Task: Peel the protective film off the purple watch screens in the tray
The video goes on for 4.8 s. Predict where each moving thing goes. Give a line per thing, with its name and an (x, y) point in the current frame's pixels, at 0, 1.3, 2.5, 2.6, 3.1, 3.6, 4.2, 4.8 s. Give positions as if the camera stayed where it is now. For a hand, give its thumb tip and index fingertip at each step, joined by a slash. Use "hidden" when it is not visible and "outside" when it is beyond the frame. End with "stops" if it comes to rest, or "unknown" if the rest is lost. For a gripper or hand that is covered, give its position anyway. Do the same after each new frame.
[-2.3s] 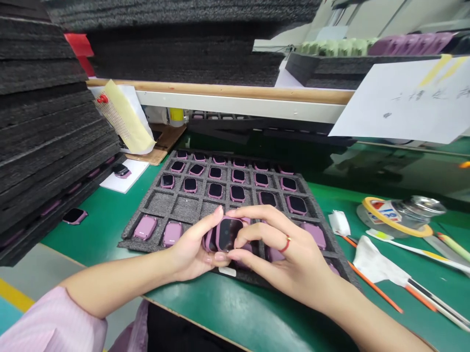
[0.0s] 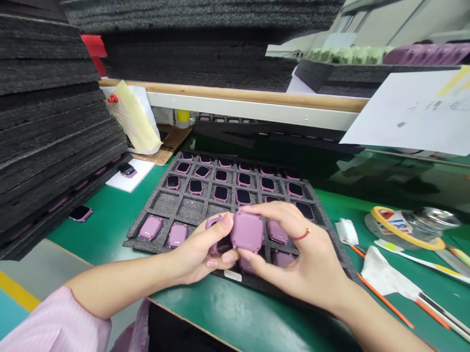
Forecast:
purple watch: (248, 232) (218, 215) stops
purple watch: (220, 235) (237, 244) (233, 239) (234, 239) (234, 245) (208, 193) (188, 207) (188, 207)
purple watch: (211, 235) (217, 247) (214, 247) (215, 246) (214, 249) (232, 251) (240, 245) (237, 242)
clear protective film: hidden (254, 231) (236, 238) (235, 238) hidden hidden hidden hidden
left hand: (237, 213)/(244, 233) (233, 208)/(256, 246) (231, 205)/(249, 236) (232, 206)/(247, 238) (234, 206)/(245, 240) (269, 259)/(250, 264) (237, 211)/(258, 245) (231, 204)/(257, 239)
right hand: (246, 238)/(246, 211) (267, 221)/(270, 232) (252, 268)/(233, 264) (240, 262)/(230, 253) (230, 262)/(233, 225) (204, 200)/(206, 186) (223, 236)/(229, 218) (271, 215)/(275, 223)

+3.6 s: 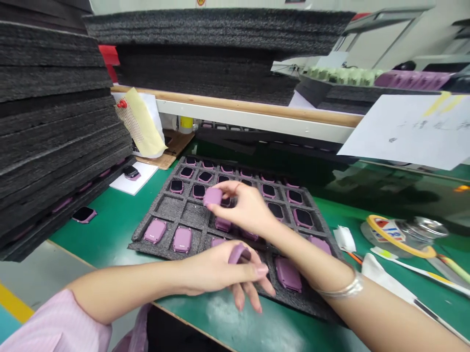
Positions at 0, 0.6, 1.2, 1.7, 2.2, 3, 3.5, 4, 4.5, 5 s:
purple watch: (213, 198) (193, 210) stops
purple watch: (237, 255) (244, 248) (244, 245) (243, 247) (245, 247) (245, 248) (210, 199) (171, 206) stops
clear protective film: hidden hidden (272, 225) (278, 212) (250, 245) hidden hidden hidden hidden hidden
left hand: (280, 261)/(257, 267) (246, 215)/(266, 248) (241, 208)/(265, 243) (243, 210)/(267, 242) (249, 212)/(261, 242) (243, 210)/(252, 243) (272, 294)/(264, 300) (264, 306)/(264, 314) (182, 181)/(178, 184) (202, 183)/(196, 181)
right hand: (210, 204)/(212, 191) (233, 239)/(239, 222) (280, 220)/(284, 228) (294, 216)/(299, 216) (287, 272)/(256, 263) (240, 263)/(246, 228) (205, 206)/(208, 195) (194, 196)/(194, 195) (226, 201)/(221, 186) (251, 208)/(239, 194)

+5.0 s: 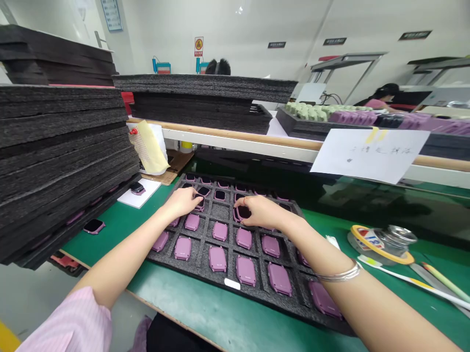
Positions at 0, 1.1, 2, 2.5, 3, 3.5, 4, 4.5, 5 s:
purple watch: hidden (239, 230) (257, 245) (255, 247) (254, 250) (247, 248) (252, 254) (257, 244) (256, 244)
purple watch: hidden (230, 228) (248, 243) (246, 244) (246, 248) (239, 246) (243, 253) (248, 243) (248, 243)
stack of purple watches: (198, 200) (218, 225) (235, 240) (234, 242) (233, 245) (227, 244) (230, 253) (235, 239) (235, 240)
left hand: (201, 197)/(196, 196) (229, 206)/(232, 222) (256, 254)/(255, 246) (258, 266)/(253, 244) (260, 275)/(252, 242) (259, 267)/(252, 241) (252, 265)/(255, 243) (254, 276)/(238, 207) (257, 267)/(249, 233)
right hand: (245, 220)/(234, 208) (244, 238)/(236, 214) (227, 257)/(235, 207) (226, 256)/(235, 208) (226, 258)/(234, 210) (224, 265)/(230, 216) (248, 228)/(225, 216) (226, 253)/(245, 198) (227, 256)/(244, 201)

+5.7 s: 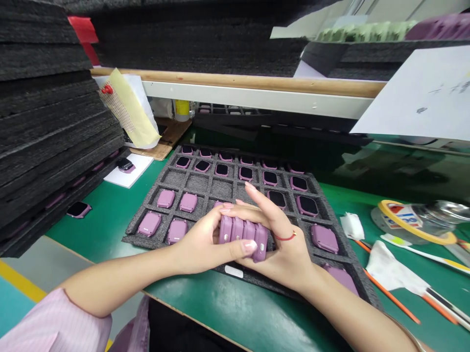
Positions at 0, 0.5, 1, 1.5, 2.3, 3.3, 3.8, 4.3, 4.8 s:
purple watch: (261, 242) (252, 244) (255, 243) (257, 242) (240, 223) (242, 237) (243, 231) (238, 227) (244, 190)
purple watch: (249, 235) (240, 240) (243, 242) (246, 239) (224, 222) (221, 232) (216, 225) (219, 232) (218, 216)
stack of purple watches: (231, 230) (224, 236) (225, 243) (228, 243) (212, 220) (209, 223) (206, 223) (208, 225) (207, 222)
clear protective film: hidden hidden hidden hidden hidden (271, 216) (246, 229) hidden hidden
left hand: (255, 246)/(247, 216) (264, 264)/(251, 216) (256, 266)/(256, 227) (259, 266)/(263, 224) (237, 212)/(252, 219) (225, 221)/(255, 231) (230, 229)/(246, 220) (224, 207)/(254, 232) (222, 199)/(231, 206)
right hand: (225, 246)/(247, 186) (220, 265)/(237, 206) (271, 203)/(243, 185) (230, 258)/(224, 195) (235, 241)/(242, 218) (292, 243)/(279, 240) (241, 269)/(232, 245) (238, 241)/(237, 206) (245, 190)/(244, 181)

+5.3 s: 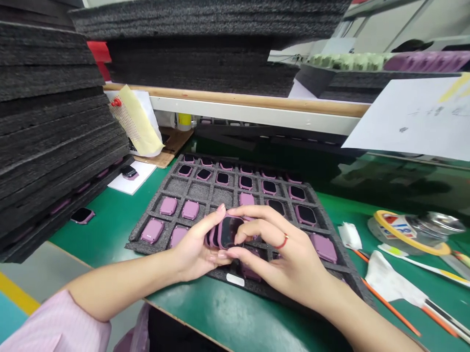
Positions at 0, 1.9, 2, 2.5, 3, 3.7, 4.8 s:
purple watch: (231, 233) (234, 242) (234, 242) (232, 236) (237, 243) (239, 248) (240, 252)
stack of purple watches: (213, 237) (213, 244) (214, 244) (214, 233) (221, 241) (223, 245) (222, 250)
orange stick tool: (391, 306) (391, 306) (391, 306) (391, 306) (457, 269) outside (328, 247)
left hand: (228, 203)/(241, 231) (233, 216)/(247, 238) (232, 214)/(247, 237) (241, 221)/(240, 229) (240, 217)/(249, 239) (248, 224)/(252, 240) (248, 223)/(257, 247)

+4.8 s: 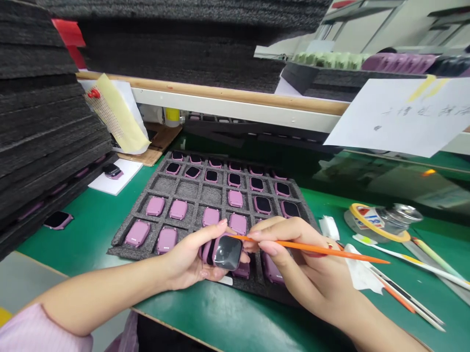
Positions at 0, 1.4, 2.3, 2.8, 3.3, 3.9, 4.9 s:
purple watch: (227, 252) (229, 254) (228, 255) (229, 254) (232, 249) (215, 190) (207, 195)
stack of purple watches: (209, 251) (210, 253) (209, 254) (209, 254) (205, 245) (214, 247) (219, 240)
orange stick tool: (312, 248) (334, 248) hidden hidden (320, 239) (320, 239) hidden
left hand: (234, 223)/(244, 246) (235, 222)/(242, 244) (231, 221)/(244, 245) (231, 222)/(239, 247) (229, 216)/(233, 250) (233, 232)/(234, 253) (220, 209)/(242, 235)
right hand: (259, 241)/(255, 247) (274, 240)/(257, 238) unknown

